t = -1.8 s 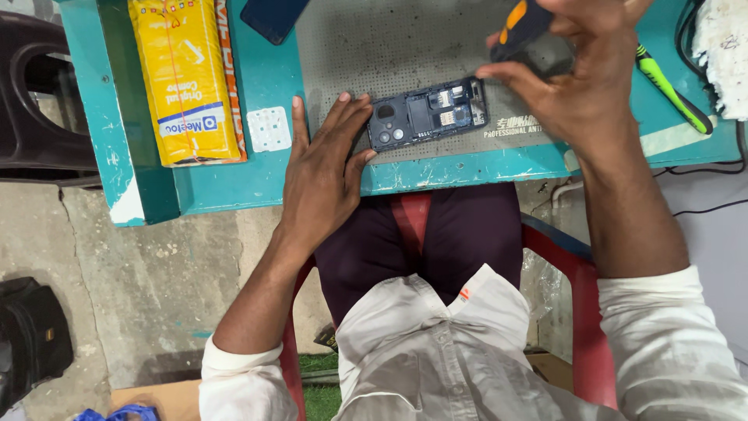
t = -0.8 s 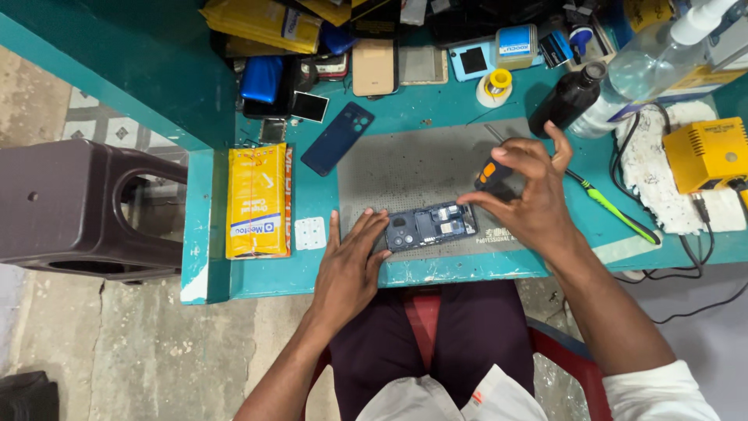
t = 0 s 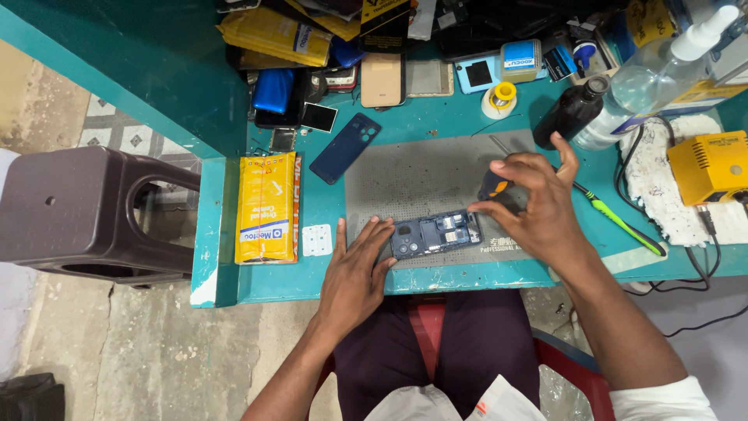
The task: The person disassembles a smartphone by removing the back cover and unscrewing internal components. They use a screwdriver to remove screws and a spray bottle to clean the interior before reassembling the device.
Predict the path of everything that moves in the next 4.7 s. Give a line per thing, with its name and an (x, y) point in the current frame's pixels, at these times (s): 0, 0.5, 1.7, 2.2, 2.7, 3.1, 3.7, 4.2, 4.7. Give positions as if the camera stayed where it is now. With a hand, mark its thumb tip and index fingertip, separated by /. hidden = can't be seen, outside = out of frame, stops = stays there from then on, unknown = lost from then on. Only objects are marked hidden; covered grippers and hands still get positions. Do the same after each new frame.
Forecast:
black and orange screwdriver: (493, 186) (493, 188) (478, 192) (493, 185) (488, 184) (489, 184) (473, 198) (480, 195) (483, 192)
right hand: (471, 214)/(496, 165) (499, 201)/(499, 167) (470, 207)/(482, 165) (499, 193)/(500, 159) (486, 191)/(497, 161) (471, 202)/(494, 161) (476, 212)/(472, 178) (479, 202)/(482, 172) (463, 210)/(492, 172)

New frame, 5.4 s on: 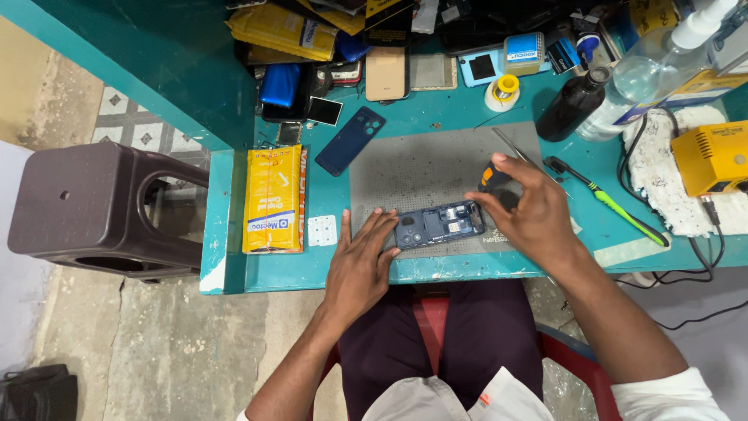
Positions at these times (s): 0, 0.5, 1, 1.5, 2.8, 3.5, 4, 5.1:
right hand: (470, 198)/(503, 163) (475, 198)/(488, 166) (478, 197)/(482, 159) (479, 198)/(488, 162) (478, 199)/(484, 161) (489, 198)/(486, 159) (496, 192)/(491, 155) (477, 195)/(499, 156)

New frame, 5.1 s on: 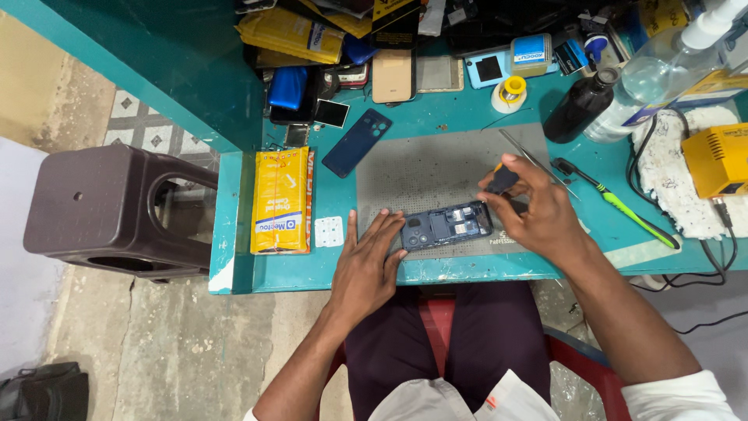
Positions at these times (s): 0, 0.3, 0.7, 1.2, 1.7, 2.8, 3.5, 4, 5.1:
black and orange screwdriver: (500, 181) (506, 178) (504, 189) (526, 174) (534, 174) (517, 181) (541, 166) (533, 163) (511, 173)
right hand: (485, 195)/(508, 155) (488, 197)/(514, 156) (494, 200)/(506, 170) (507, 189)/(551, 155) (513, 185)/(565, 153) (497, 191)/(532, 161) (544, 167)/(598, 126) (524, 165)/(598, 132) (489, 186)/(532, 158)

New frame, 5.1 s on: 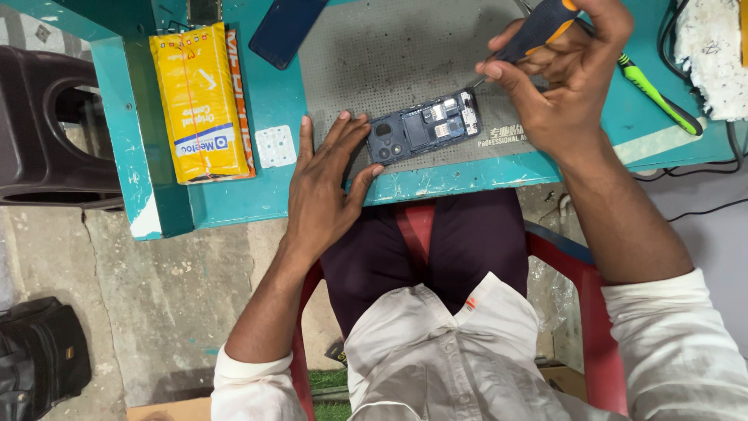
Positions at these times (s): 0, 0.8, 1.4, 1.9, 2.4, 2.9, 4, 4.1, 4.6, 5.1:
dark blue smartphone without back cover: (423, 126) (423, 126) (423, 126) (423, 126) (425, 129) (424, 127) (424, 133) (425, 131) (375, 136) (380, 135)
black and orange screwdriver: (526, 37) (504, 53) (508, 46) (502, 52) (549, 31) (513, 36) (499, 58) stops
green and black toothbrush: (638, 78) (638, 78) (638, 78) (638, 78) (638, 78) (638, 78) (638, 78) (638, 78) (638, 78) (639, 27)
left hand: (380, 169)/(367, 129) (380, 168)/(366, 127) (379, 168)/(365, 127) (379, 169)/(367, 131) (381, 172)/(370, 134) (381, 170)/(370, 133) (375, 168)/(370, 136) (373, 164)/(360, 126) (364, 141)/(375, 126) (382, 144)/(378, 113)
right hand: (489, 60)/(566, 8) (483, 77)/(523, 17) (479, 73)/(534, 19) (465, 81)/(534, 24) (514, 41)/outside (497, 45)/outside (445, 138)/(445, 109) (446, 128)/(445, 105) (455, 110)/(456, 99) (652, 34)/(642, 20)

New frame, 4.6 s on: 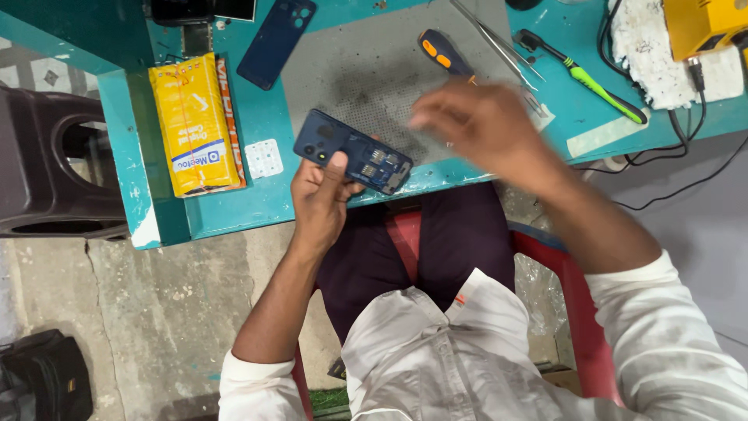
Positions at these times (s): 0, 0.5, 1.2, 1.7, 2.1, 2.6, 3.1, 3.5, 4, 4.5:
green and black toothbrush: (581, 75) (573, 38) outside hidden hidden hidden (435, 234) hidden hidden hidden
clear spray bottle with white nozzle: hidden outside outside (576, 40) (570, 105) (559, 218) (461, 282) (416, 255) (414, 252) (422, 245)
left hand: (340, 155)/(350, 142) (357, 157)/(352, 130) (357, 158)/(357, 131) (363, 165)/(360, 134) (359, 164)/(359, 139) (364, 164)/(364, 139) (359, 166)/(354, 140) (367, 177)/(356, 138) stops
right hand: (419, 121)/(419, 112) (586, 44)/(575, 33) outside unknown

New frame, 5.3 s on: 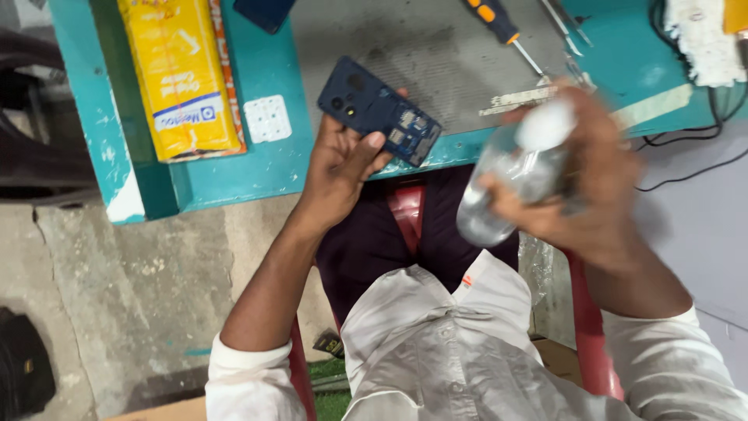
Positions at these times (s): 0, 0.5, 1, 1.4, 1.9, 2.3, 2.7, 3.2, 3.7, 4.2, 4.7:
dark blue smartphone without back cover: (379, 111) (377, 116) (382, 118) (377, 117) (387, 120) (392, 123) (391, 123) (396, 125) (397, 131) (383, 130) (387, 134)
green and black toothbrush: hidden hidden hidden (468, 135) (481, 103) (472, 110) (475, 109) (472, 105) (477, 115) (482, 102) (469, 107)
clear spray bottle with white nozzle: (514, 173) (579, 59) outside stops
left hand: (380, 135)/(368, 90) (372, 129)/(366, 89) (376, 133)/(375, 95) (370, 125)/(378, 99) (370, 124)/(384, 99) (376, 125)/(388, 103) (375, 124)/(387, 102) (378, 124)/(389, 102) (382, 127)/(389, 99) (368, 128)/(377, 107) (369, 131)/(378, 109)

